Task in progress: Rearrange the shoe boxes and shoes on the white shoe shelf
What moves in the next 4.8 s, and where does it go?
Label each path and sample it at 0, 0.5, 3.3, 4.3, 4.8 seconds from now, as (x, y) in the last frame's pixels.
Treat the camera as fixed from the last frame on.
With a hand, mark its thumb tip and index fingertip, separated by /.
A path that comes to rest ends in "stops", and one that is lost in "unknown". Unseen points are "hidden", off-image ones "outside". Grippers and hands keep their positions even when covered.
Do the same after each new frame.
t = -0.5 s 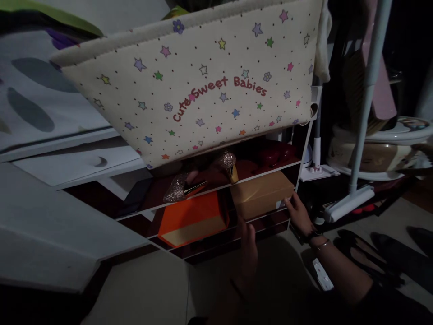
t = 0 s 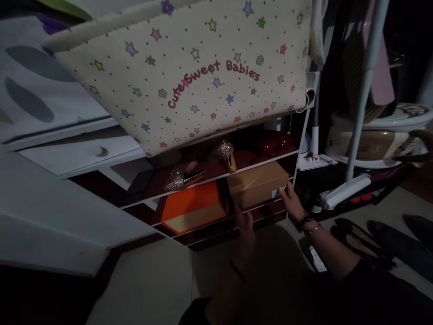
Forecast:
glittery gold high heel: (178, 178) (178, 178) (183, 167) stops
glittery gold high heel: (226, 153) (226, 153) (221, 155) (209, 158) (210, 159)
left hand: (247, 211)/(237, 202) (244, 213)/(236, 204) (193, 175)/(181, 164) (195, 175)/(178, 160) (196, 174)/(175, 162)
right hand: (279, 187)/(280, 176) (282, 189)/(285, 177) (215, 170)/(222, 148) (206, 175)/(211, 152) (206, 175)/(213, 150)

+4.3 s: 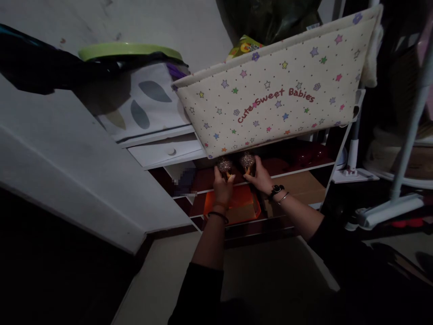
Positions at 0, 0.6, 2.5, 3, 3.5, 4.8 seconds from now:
dark red high heel: (302, 155) (302, 155) (272, 155) (273, 154) (273, 154) (283, 162)
dark red high heel: (319, 153) (319, 153) (295, 152) (293, 152) (294, 152) (301, 160)
left hand: (234, 176)/(221, 162) (234, 176)/(218, 163) (278, 167)/(262, 150) (281, 165)/(264, 149) (280, 167)/(262, 152) (285, 248)/(249, 189)
right hand: (244, 177)/(249, 157) (244, 177)/(250, 155) (290, 167)/(297, 144) (291, 163)/(292, 146) (290, 165)/(297, 144) (316, 238)/(311, 174)

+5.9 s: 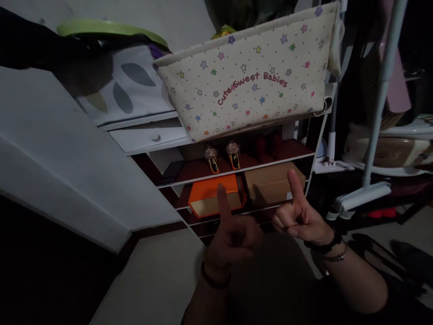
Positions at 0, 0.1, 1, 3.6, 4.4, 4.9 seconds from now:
brown cardboard UGG shoe box: (273, 184) (273, 184) (273, 184) (278, 179) (287, 179) (326, 217)
left hand: (254, 257)/(242, 199) (251, 243)/(245, 211) (278, 257)/(276, 269) (269, 206)/(267, 200) (256, 202)/(269, 200) (248, 213)/(259, 210)
right hand: (290, 233)/(289, 173) (289, 226)/(283, 180) (266, 246)/(274, 264) (284, 198)/(277, 179) (287, 202)/(275, 194) (350, 268)/(392, 236)

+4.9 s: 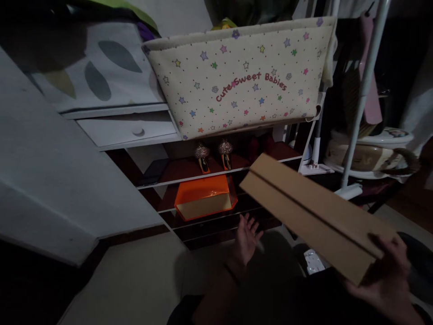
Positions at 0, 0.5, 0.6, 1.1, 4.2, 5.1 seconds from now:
brown cardboard UGG shoe box: (315, 217) (291, 214) (291, 215) (272, 181) (278, 179) (278, 179)
dark red high heel: (269, 144) (269, 144) (269, 144) (269, 144) (263, 145) (284, 144)
left hand: (239, 215)/(249, 212) (248, 220)/(248, 213) (249, 220)/(250, 214) (256, 220)/(256, 211) (190, 230)/(182, 222) (195, 225)/(191, 217)
right hand: (336, 264)/(372, 233) (332, 222)/(324, 219) (333, 221)/(325, 219) (305, 185)/(300, 186) (260, 160)/(250, 147) (275, 155)/(280, 138)

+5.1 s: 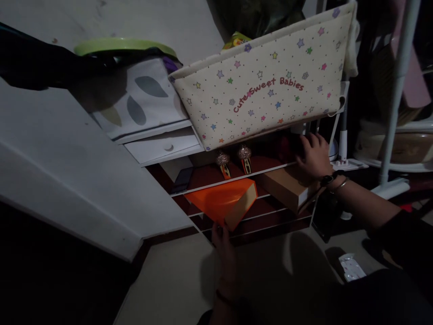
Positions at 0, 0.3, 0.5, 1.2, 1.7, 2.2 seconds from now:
glittery gold high heel: (223, 162) (223, 162) (223, 162) (223, 162) (238, 159) (229, 161)
glittery gold high heel: (244, 155) (244, 155) (244, 157) (265, 152) stops
left hand: (223, 228)/(218, 220) (221, 227)/(215, 221) (218, 229)/(212, 224) (220, 227)/(215, 222) (216, 231)/(211, 226) (221, 226)/(216, 223)
right hand: (295, 155)/(300, 136) (256, 171)/(243, 160) (247, 166)/(236, 157) (248, 168)/(240, 154) (244, 169)/(247, 151) (243, 182)/(243, 164)

